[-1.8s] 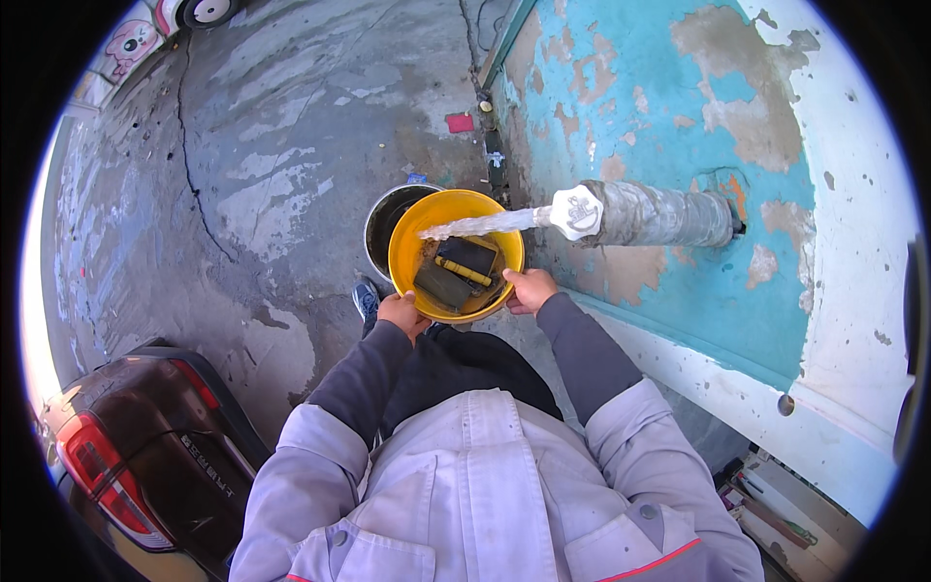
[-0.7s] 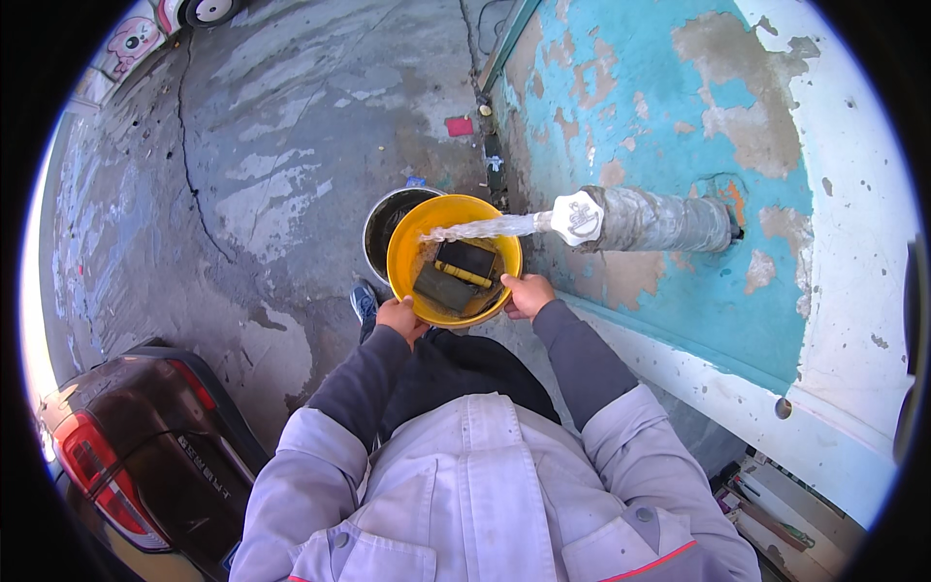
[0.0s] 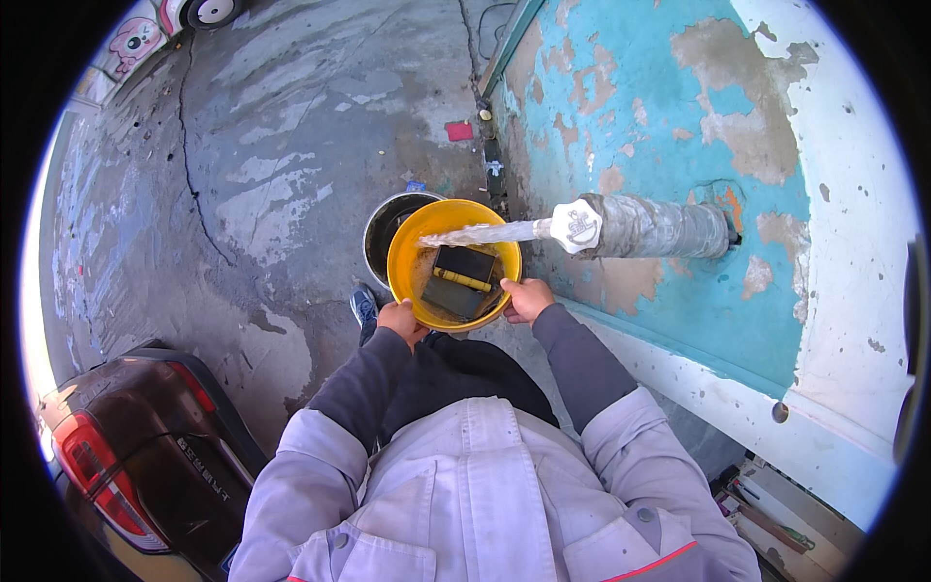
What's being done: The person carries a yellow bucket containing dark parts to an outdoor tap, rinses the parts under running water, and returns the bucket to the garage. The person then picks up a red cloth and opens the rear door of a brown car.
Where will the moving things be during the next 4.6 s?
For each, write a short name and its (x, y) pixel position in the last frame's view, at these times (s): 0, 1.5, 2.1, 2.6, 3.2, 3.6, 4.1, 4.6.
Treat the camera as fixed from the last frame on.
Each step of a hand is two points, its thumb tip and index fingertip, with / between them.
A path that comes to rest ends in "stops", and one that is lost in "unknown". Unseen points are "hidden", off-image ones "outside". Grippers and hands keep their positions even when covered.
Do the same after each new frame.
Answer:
yellow bucket with dark parts: (454, 265) (452, 267) (452, 265) (452, 265) (451, 264) (454, 258) (471, 240) (473, 249)

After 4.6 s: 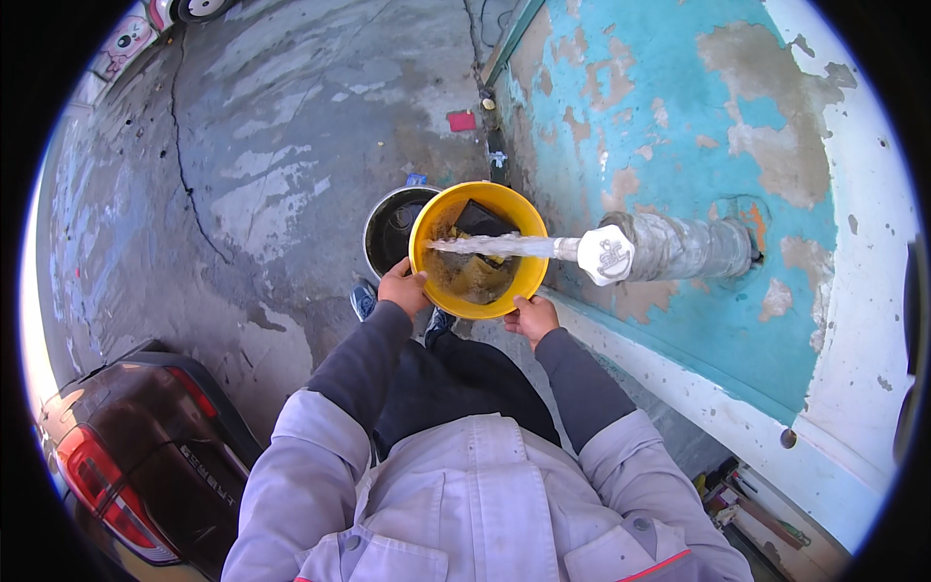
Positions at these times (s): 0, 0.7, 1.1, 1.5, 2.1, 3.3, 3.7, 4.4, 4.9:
left hand: (425, 270)/(425, 255) (417, 277)/(414, 260) (410, 263)/(403, 246) (410, 267)/(401, 250) (409, 268)/(399, 247) (402, 261)/(392, 252) stops
right hand: (516, 296)/(509, 302) (507, 305)/(501, 310) (498, 306)/(490, 310) (525, 274)/(531, 270) (530, 259)/(534, 252) (524, 248)/(534, 242) stops

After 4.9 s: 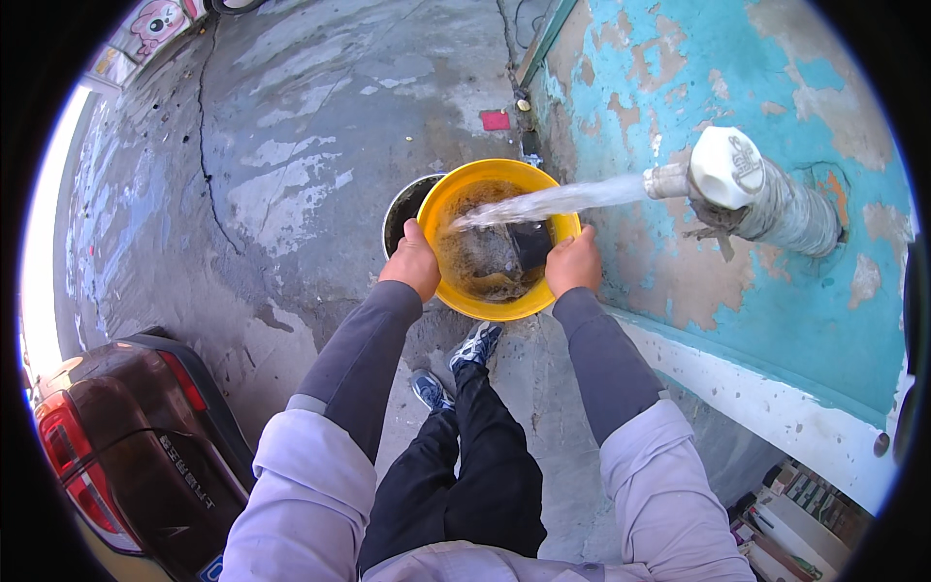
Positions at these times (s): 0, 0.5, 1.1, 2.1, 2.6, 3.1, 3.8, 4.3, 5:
left hand: (425, 245)/(414, 237) (424, 245)/(413, 237) (424, 240)/(414, 236) (423, 259)/(404, 237) (427, 273)/(406, 237) (432, 275)/(410, 241) unknown
right hand: (569, 238)/(581, 234) (568, 239)/(578, 235) (568, 241)/(578, 235) (555, 260)/(558, 254) (559, 260)/(564, 248) (563, 302)/(582, 293) (797, 273)/(796, 244) (712, 216)/(729, 150) (726, 231)/(734, 155)

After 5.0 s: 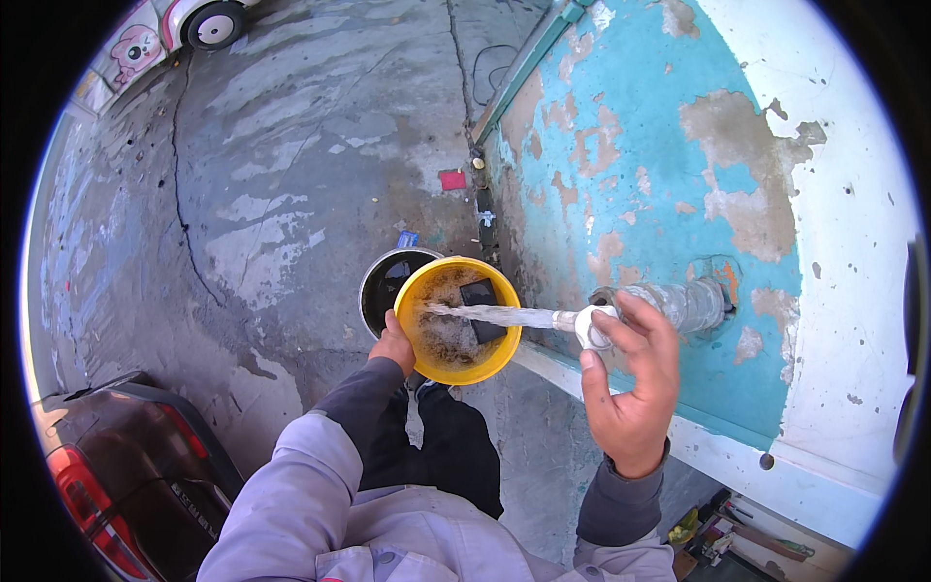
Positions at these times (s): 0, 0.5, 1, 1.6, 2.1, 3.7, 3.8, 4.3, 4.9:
right hand: (595, 358)/(602, 320) (601, 364)/(588, 325) (607, 369)/(572, 338) (608, 371)/(580, 333) (606, 368)/(579, 333) (608, 368)/(579, 324) (605, 368)/(580, 320) stops

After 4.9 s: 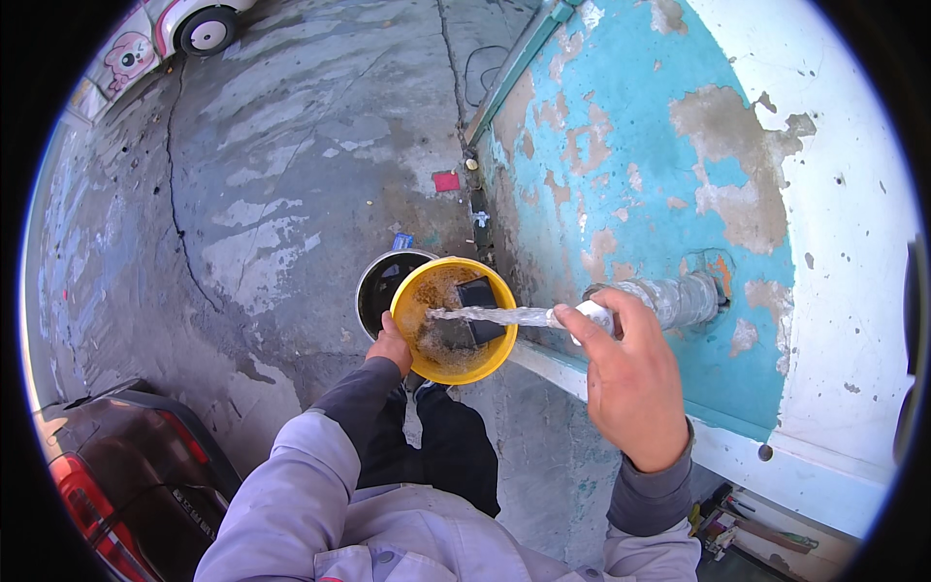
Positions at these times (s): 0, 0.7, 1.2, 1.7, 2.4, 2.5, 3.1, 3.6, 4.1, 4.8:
left hand: (402, 345)/(382, 313) (403, 346)/(382, 312) (404, 347)/(383, 312) (403, 349)/(382, 313) (404, 351)/(380, 316) (403, 350)/(379, 316) (403, 345)/(387, 324) (397, 337)/(376, 330) (398, 338)/(383, 317) (367, 323)/(392, 312)
right hand: (605, 355)/(573, 312) (602, 349)/(590, 299) (573, 343)/(612, 308) (541, 380)/(528, 385) (508, 361)/(458, 357) (505, 359)/(453, 361) (467, 368)/(448, 372) (459, 373)/(446, 372) stops

